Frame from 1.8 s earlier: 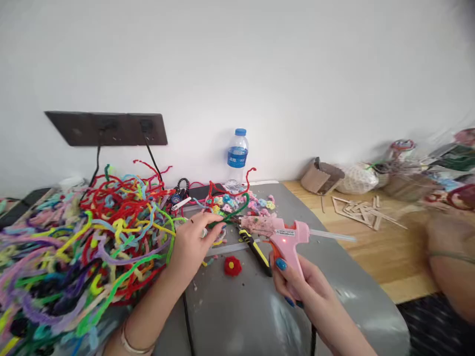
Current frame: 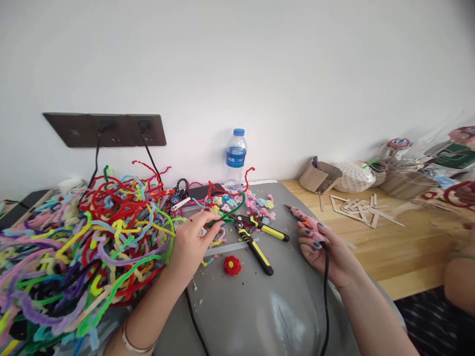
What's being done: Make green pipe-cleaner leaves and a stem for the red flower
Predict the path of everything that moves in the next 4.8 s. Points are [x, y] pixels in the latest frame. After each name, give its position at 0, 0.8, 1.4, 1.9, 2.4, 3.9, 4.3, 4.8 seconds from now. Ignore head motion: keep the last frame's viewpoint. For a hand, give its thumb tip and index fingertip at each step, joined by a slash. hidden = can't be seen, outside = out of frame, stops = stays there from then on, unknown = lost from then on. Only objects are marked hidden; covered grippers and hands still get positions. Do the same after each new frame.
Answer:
dark green pipe cleaner leaf: [226, 216] [233, 219] [226, 214] [221, 214] stops
left hand: [217, 221]/[220, 220] [222, 224]/[223, 224] [215, 219]/[216, 215] [212, 216]/[212, 210] [210, 214]/[208, 209] [209, 212]/[206, 208] stops
right hand: [312, 223]/[305, 224] [256, 218]/[244, 212] [243, 204]/[237, 209] [239, 209]/[233, 213] [237, 212]/[232, 215] [234, 217]/[229, 221] stops

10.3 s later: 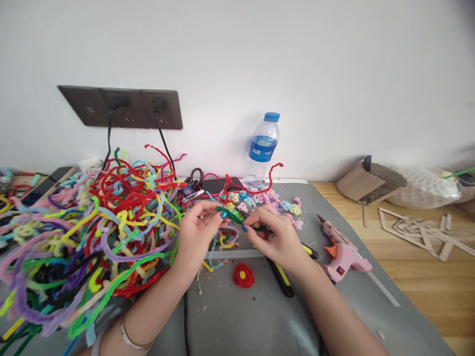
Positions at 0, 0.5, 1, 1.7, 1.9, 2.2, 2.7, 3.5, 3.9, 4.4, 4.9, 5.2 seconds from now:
dark green pipe cleaner leaf: [234, 216] [234, 216] [238, 216] [240, 219] stops
left hand: [226, 212]/[220, 209] [228, 211]/[221, 209] [227, 221]/[230, 204] [227, 222]/[230, 218] [227, 223]/[230, 219] [228, 225]/[230, 222] [230, 228]/[229, 228] [240, 224]/[235, 224] [241, 232]/[242, 232] [240, 221]/[247, 234] [246, 230]/[253, 237] [247, 228]/[253, 236]
right hand: [249, 225]/[248, 232] [247, 223]/[249, 230] [254, 219]/[254, 221] [249, 221]/[256, 223] [250, 222]/[257, 223] [250, 217]/[256, 220] [251, 216]/[255, 220] [254, 212]/[254, 214] [251, 215]/[249, 215] [252, 213]/[253, 215] [251, 215]/[254, 219] [255, 215]/[254, 220]

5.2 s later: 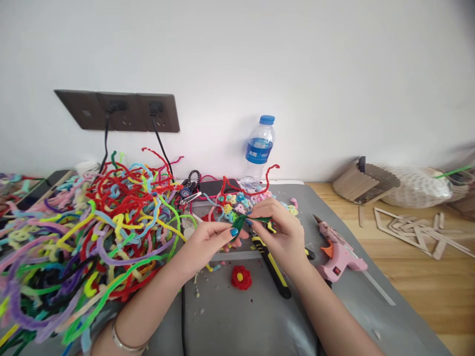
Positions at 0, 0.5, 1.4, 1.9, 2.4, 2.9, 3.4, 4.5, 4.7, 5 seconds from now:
dark green pipe cleaner leaf: [239, 223] [233, 216] [228, 214] [226, 214] [224, 213] [228, 217] [233, 232] stops
left hand: [243, 230]/[249, 238] [237, 222]/[242, 229] [232, 217]/[239, 224] [236, 219]/[238, 222] [235, 219]/[230, 223] [238, 224]/[231, 219] [229, 225]/[232, 227] stops
right hand: [251, 217]/[250, 222] [250, 218]/[238, 219] [237, 224]/[224, 212] [233, 223]/[225, 216] [231, 223]/[233, 227] [231, 227]/[237, 228] [238, 234]/[237, 237] [242, 221]/[241, 230] [242, 220]/[241, 231] [243, 218]/[244, 223]

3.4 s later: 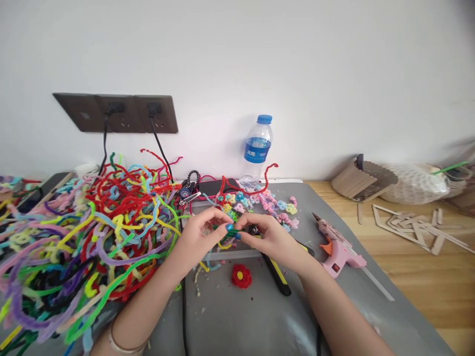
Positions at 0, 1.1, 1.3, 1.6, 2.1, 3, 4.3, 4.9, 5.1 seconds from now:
pink hot glue gun: [338, 246] [338, 246] [338, 246] [338, 246] [338, 246] [355, 250] [313, 262] stops
dark green pipe cleaner leaf: [232, 231] [235, 227] [234, 226] [234, 229] [234, 226] [240, 228] [242, 227] stops
left hand: [229, 224]/[232, 226] [226, 226]/[230, 228] [225, 225]/[229, 227] [226, 226]/[231, 228] [225, 225]/[215, 224] [228, 228]/[219, 231] stops
right hand: [238, 233]/[237, 236] [241, 220]/[240, 229] [241, 219]/[240, 230] [242, 217]/[243, 222] [277, 215]/[271, 214] [355, 276]/[359, 273] [321, 289]/[292, 302] [322, 289]/[296, 307] [322, 288]/[300, 310]

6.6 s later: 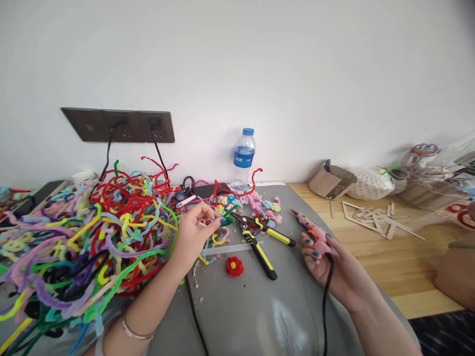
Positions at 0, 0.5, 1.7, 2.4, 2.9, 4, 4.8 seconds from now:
pink hot glue gun: [317, 236] [314, 234] [307, 225] stops
right hand: [318, 233]/[308, 233] [315, 250]/[320, 262] [242, 215]/[237, 217] [236, 217]/[236, 219] [229, 219]/[239, 216] [226, 221]/[240, 219] [225, 220]/[230, 220]

